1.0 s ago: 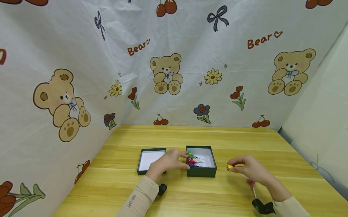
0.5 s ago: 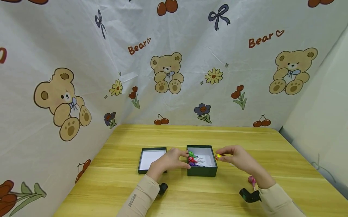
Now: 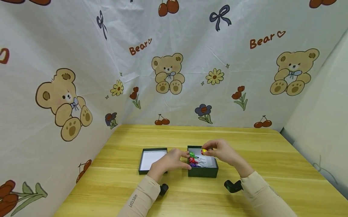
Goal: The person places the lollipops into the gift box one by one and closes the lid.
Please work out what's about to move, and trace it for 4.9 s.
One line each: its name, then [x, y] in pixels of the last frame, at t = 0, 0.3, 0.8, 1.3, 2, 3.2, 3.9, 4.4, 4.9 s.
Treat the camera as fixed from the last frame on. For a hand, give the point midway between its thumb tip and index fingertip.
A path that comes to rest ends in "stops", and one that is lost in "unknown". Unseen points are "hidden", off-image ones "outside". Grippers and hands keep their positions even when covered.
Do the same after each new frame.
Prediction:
yellow lollipop: [204, 151] [200, 154] [197, 155] [197, 157] [196, 158] [198, 160] stops
right hand: [206, 152] [201, 153] [198, 155] [198, 157] [198, 159] [220, 157] [248, 169] [258, 180] [253, 181]

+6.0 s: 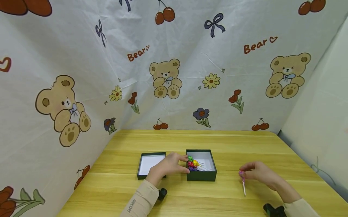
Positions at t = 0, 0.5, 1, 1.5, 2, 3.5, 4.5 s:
pink lollipop: [242, 175] [236, 169] [224, 162] [208, 157] [198, 162] [196, 166] [198, 167]
left hand: [192, 167] [192, 167] [192, 168] [192, 167] [192, 167] [189, 165] [144, 170]
right hand: [243, 173] [234, 167] [224, 163] [208, 158] [200, 161] [198, 164] [165, 169]

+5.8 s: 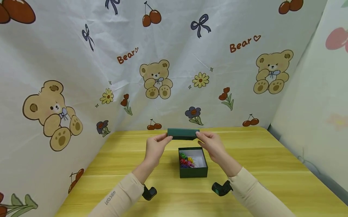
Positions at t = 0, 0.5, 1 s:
dark green gift box lid: [183, 134] [193, 151] [193, 156]
left hand: [173, 135] [185, 160] [186, 166]
right hand: [199, 134] [209, 157] [209, 164]

